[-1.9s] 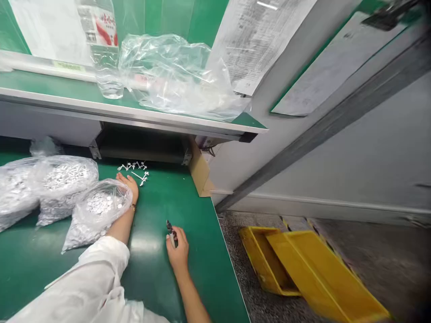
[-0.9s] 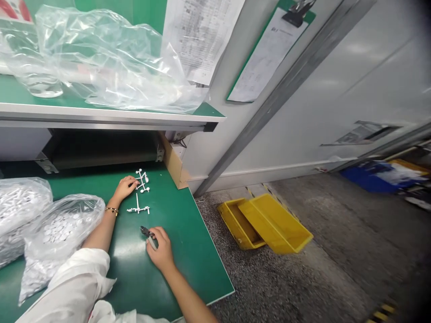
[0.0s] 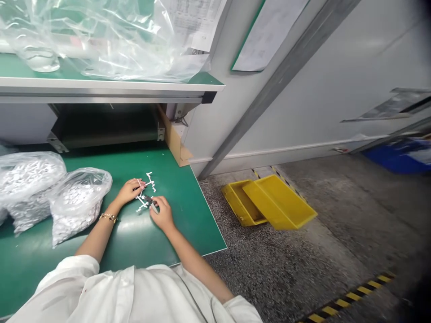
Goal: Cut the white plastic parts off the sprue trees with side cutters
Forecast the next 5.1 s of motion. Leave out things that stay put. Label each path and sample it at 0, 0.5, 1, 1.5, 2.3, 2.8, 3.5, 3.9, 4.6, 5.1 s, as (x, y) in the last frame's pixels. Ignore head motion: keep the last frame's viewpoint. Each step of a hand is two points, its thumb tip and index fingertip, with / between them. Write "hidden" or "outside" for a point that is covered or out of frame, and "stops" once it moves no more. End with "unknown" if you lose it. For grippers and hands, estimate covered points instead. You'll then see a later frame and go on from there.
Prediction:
black side cutters: (152, 203) (161, 202) (163, 202) (164, 201) (138, 222) (141, 227) (145, 227) (145, 226) (135, 228) (127, 239)
white plastic sprue tree: (142, 203) (153, 214) (155, 219) (105, 269) (105, 269) (105, 269) (112, 257) (111, 258) (102, 252) (113, 244)
white plastic sprue tree: (151, 186) (141, 198) stops
white plastic sprue tree: (150, 179) (145, 192) stops
small round white plastic part: hidden hidden hidden hidden hidden hidden hidden hidden (105, 232) (112, 227)
left hand: (143, 187)/(147, 185) (151, 225)/(145, 212) (151, 211)/(157, 204) (127, 233)/(137, 228) (110, 226)/(116, 225) (90, 237)/(98, 233) (108, 240)/(113, 236) (110, 240)/(111, 232) (94, 234)/(102, 229) (103, 232)/(111, 227)
right hand: (153, 208)/(150, 200) (157, 203)/(158, 199) (159, 204)/(160, 199) (159, 203)/(160, 198) (139, 228)/(136, 220) (141, 230)/(138, 223) (141, 232)/(143, 222) (141, 231)/(143, 222) (134, 232)/(132, 224) (126, 239)/(121, 231)

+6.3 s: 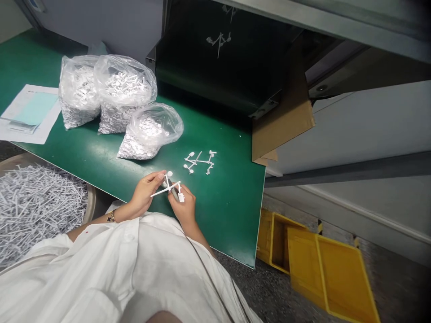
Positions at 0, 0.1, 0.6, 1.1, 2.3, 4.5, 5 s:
black side cutters: (174, 191) (174, 191) (173, 188) (172, 189) (177, 199) (188, 193) (187, 192)
white plastic sprue tree: (169, 188) (170, 187) (184, 172) (184, 172) (189, 169) (167, 175) (179, 175)
left hand: (163, 174)/(164, 172) (163, 175)/(164, 173) (162, 176)/(164, 174) (164, 177)/(166, 175) (187, 161)/(189, 156) (166, 182)/(167, 179) (177, 181)/(175, 176)
right hand: (172, 193)/(168, 190) (172, 193)/(168, 190) (173, 193)/(171, 188) (172, 194)/(169, 187) (175, 201)/(172, 196) (180, 196)/(183, 188) (188, 195)/(186, 187)

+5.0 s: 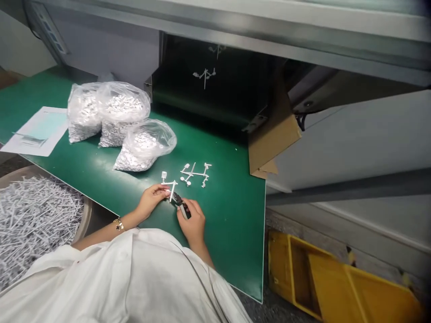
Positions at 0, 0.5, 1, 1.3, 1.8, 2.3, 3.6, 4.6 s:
black side cutters: (181, 205) (176, 205) (176, 203) (175, 204) (176, 203) (177, 204) (172, 202) (173, 202)
white plastic sprue tree: (171, 187) (165, 187) (165, 189) (164, 186) (175, 175) (175, 175) (171, 183) (174, 186)
small white plastic part: hidden hidden hidden hidden (164, 193) (151, 135) hidden hidden
left hand: (169, 192)/(168, 188) (165, 192)/(165, 190) (166, 193)/(166, 191) (167, 193)/(166, 191) (163, 192)/(161, 190) (153, 146)/(154, 136) (162, 186)/(161, 183) (166, 189)/(165, 189)

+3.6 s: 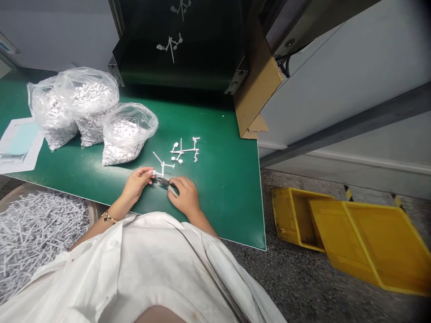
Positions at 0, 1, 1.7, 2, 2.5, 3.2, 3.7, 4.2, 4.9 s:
white plastic sprue tree: (163, 167) (166, 169) (178, 168) stops
small white plastic part: (154, 173) (159, 176) (160, 175) (159, 175) (159, 175) (78, 123) outside hidden hidden
left hand: (154, 172)/(153, 170) (158, 174)/(159, 174) (159, 174)/(159, 173) (158, 174)/(159, 173) (159, 175)/(159, 174) (81, 126)/(74, 120) outside (97, 124)/(97, 115) (172, 149)/(178, 148)

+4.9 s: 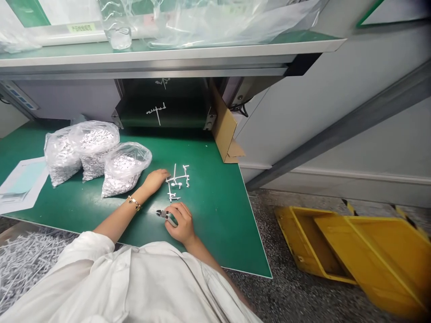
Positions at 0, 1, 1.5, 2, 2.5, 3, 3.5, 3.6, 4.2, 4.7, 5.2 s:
white plastic sprue tree: (176, 179) (161, 193) (160, 194) (161, 195) (164, 195) (162, 196) (159, 197) (159, 198) (166, 188) stops
left hand: (166, 178)/(172, 176) (155, 205)/(158, 199) (155, 207)/(157, 201) (155, 208)/(157, 203) (152, 197)/(153, 209) (153, 197)/(150, 210) (151, 201)/(149, 213) (150, 202)/(148, 214) (149, 203)/(148, 215) (152, 203)/(149, 216) (147, 200)/(147, 213)

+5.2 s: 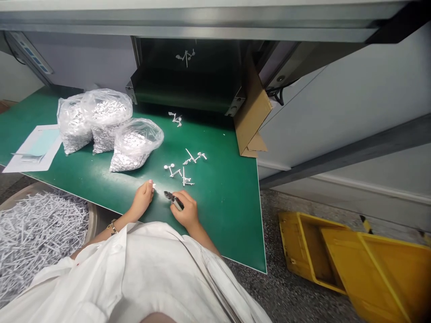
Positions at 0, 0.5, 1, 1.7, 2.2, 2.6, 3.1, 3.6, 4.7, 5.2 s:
black side cutters: (174, 199) (176, 198) (173, 197) (171, 194) (170, 195) (168, 193) (178, 188) (173, 193) stops
white plastic sprue tree: (174, 171) (174, 171) (174, 171) (174, 171) (175, 172) (165, 178) (162, 187) (169, 193) (164, 202) (164, 202)
small white plastic part: (154, 185) (125, 151) (55, 99) (78, 120) hidden hidden hidden hidden hidden hidden
small round white plastic part: (166, 167) (166, 167) (166, 167) (166, 167) (171, 166) (164, 171) (160, 174) (164, 181) (157, 181) (116, 128)
left hand: (154, 180)/(152, 192) (123, 151)/(129, 152) (60, 103)/(49, 94) (79, 121)/(81, 116) (167, 169)/(168, 168) (159, 172)/(157, 171) (155, 177)/(153, 176) (161, 184)/(159, 183) (158, 183)/(156, 183) (118, 133)/(116, 130)
right hand: (175, 202)/(170, 197) (177, 200)/(173, 196) (175, 200)/(170, 194) (173, 198)/(169, 192) (173, 199)/(168, 192) (172, 197)/(169, 190) (178, 193)/(177, 185) (172, 195)/(170, 189) stops

